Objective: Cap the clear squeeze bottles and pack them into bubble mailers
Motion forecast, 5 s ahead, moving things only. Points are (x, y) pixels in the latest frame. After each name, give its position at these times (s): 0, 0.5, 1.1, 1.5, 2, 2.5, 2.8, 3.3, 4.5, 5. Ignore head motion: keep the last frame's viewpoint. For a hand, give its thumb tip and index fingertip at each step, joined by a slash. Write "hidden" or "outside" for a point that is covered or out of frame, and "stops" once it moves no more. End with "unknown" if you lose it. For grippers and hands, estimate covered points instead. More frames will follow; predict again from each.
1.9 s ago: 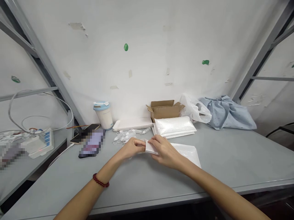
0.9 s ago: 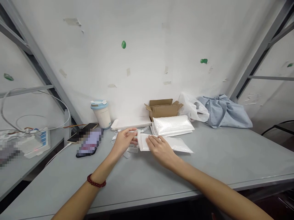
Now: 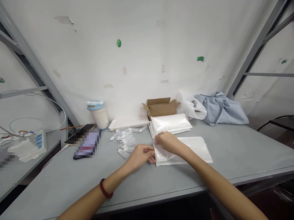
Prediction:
white bubble mailer: (182, 151) (182, 150) (184, 149) (186, 144) (186, 143) (184, 143) (184, 144) (193, 141) stops
white bubble mailer: hidden hidden hidden hidden hidden hidden hidden hidden (129, 120) (141, 129)
left hand: (156, 152)/(157, 154) (163, 168)/(165, 163) (166, 168)/(165, 167) (167, 159)/(165, 161) (166, 157)/(165, 157) (165, 158)/(165, 157) (164, 157)/(164, 157) (145, 133)/(146, 134) (128, 120)/(129, 122) (140, 138)/(142, 140)
right hand: (157, 141)/(159, 144) (159, 142)/(159, 143) (161, 144)/(156, 141) (165, 138)/(160, 140) (167, 132)/(164, 134) (176, 130)/(177, 130) (177, 127)/(178, 128) (177, 126)/(178, 128) (159, 132)/(160, 133) (151, 140)/(143, 135)

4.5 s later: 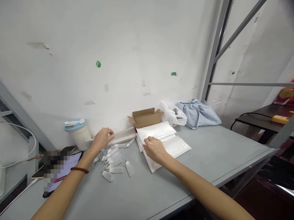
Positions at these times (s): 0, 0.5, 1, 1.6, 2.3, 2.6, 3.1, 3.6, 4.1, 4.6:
white bubble mailer: (115, 136) (126, 145) (135, 140) (151, 158) (158, 150) (159, 149) (156, 154) stops
clear squeeze bottle: (130, 169) (130, 169) (130, 169) (131, 170) (132, 172) (122, 160) (121, 149) hidden hidden hidden
clear squeeze bottle: (116, 170) (116, 170) (116, 170) (116, 170) (116, 170) (116, 170) (116, 170) (116, 170) (121, 169) (114, 147)
left hand: (114, 136)/(115, 137) (125, 156)/(127, 156) (111, 145)/(113, 144) (128, 160)/(128, 163) (127, 171)/(134, 173) (127, 159)/(127, 154) (117, 146)/(116, 148) (118, 149)/(122, 152) (120, 172)/(128, 168) (110, 145)/(110, 143)
right hand: (145, 144)/(147, 145) (136, 156)/(128, 152) (148, 143)/(144, 147) (135, 173)/(126, 151) (145, 149)/(140, 140) (144, 150)/(140, 141) (141, 155)/(136, 145) stops

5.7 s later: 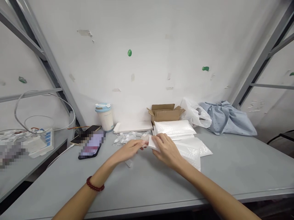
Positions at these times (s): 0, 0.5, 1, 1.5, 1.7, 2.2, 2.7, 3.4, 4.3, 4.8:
white bubble mailer: (175, 151) (175, 150) (175, 150) (175, 150) (175, 151) (176, 152) (175, 153) (171, 147) (173, 147) (180, 132)
clear squeeze bottle: (129, 163) (132, 163) (137, 135) (143, 139) (145, 141) hidden hidden hidden hidden hidden
left hand: (145, 141)/(149, 147) (130, 167)/(136, 165) (133, 133)/(133, 129) (141, 139)/(140, 136) (143, 141)/(142, 141) (146, 142)/(149, 142) (147, 150)/(151, 157) (144, 143)/(147, 143) (147, 149)/(154, 146) (152, 138)/(152, 141)
right hand: (157, 148)/(153, 140) (158, 146)/(154, 139) (158, 147)/(153, 139) (158, 147)/(154, 138) (157, 148)/(153, 140) (156, 149)/(152, 141) (153, 153)/(148, 146) (158, 142)/(152, 132) (153, 148)/(158, 155) (158, 144)/(155, 142)

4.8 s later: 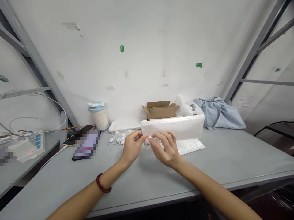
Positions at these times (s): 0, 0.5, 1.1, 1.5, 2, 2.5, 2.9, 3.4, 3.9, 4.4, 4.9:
white bubble mailer: (174, 128) (184, 138) (190, 140) (191, 140) stops
white bubble mailer: hidden (140, 122) (140, 122) (140, 122) (140, 122) (143, 120) (143, 119) (141, 120) hidden hidden (163, 130)
left hand: (147, 135)/(148, 138) (162, 146)/(161, 149) (165, 146)/(163, 149) (147, 129)/(146, 133) (134, 126)/(133, 127) (134, 126)/(134, 128) (137, 126)/(136, 128) (133, 123)/(134, 125) (132, 124)/(132, 125) (122, 125)/(124, 123) (138, 137)/(139, 130)
right hand: (153, 140)/(150, 139) (165, 140)/(164, 141) (164, 138)/(164, 139) (164, 136)/(164, 138) (159, 135)/(160, 138) (156, 136)/(158, 139) (155, 138)/(157, 141) (154, 139)/(156, 142) (156, 135)/(151, 130) (165, 130)/(160, 130) (153, 143)/(151, 126)

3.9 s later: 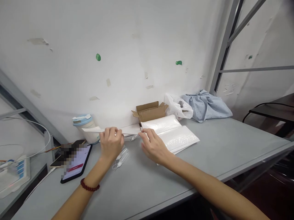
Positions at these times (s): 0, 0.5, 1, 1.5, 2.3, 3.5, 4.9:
white bubble mailer: hidden hidden (106, 155) (117, 157) (134, 153) (127, 159) (130, 159)
clear squeeze bottle: (122, 161) (122, 161) (122, 161) (122, 161) (122, 161) (127, 144) hidden
left hand: (120, 133)/(120, 133) (110, 136)/(112, 133) (127, 146)/(128, 138) (132, 145)/(130, 154) (125, 153)/(123, 155) (126, 143)/(130, 146) (123, 139)/(123, 137)
right hand: (145, 141)/(139, 136) (154, 133)/(150, 134) (144, 148)/(140, 131) (142, 153)/(135, 137) (145, 149)/(139, 137) (144, 150)/(137, 141) (143, 149)/(139, 139)

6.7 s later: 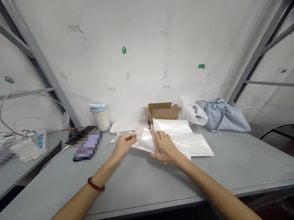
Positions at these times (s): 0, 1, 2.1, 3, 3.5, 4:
white bubble mailer: (163, 145) (160, 143) (163, 146) (167, 133) (191, 148) (190, 151)
left hand: (138, 139)/(140, 136) (136, 133)/(138, 134) (141, 141)/(140, 144) (127, 134)/(127, 132) (129, 141)/(131, 136) (133, 134)/(132, 132)
right hand: (153, 153)/(150, 133) (155, 147)/(150, 132) (153, 150)/(147, 136) (159, 137)/(160, 123) (193, 140)/(204, 134) (189, 139)/(199, 135)

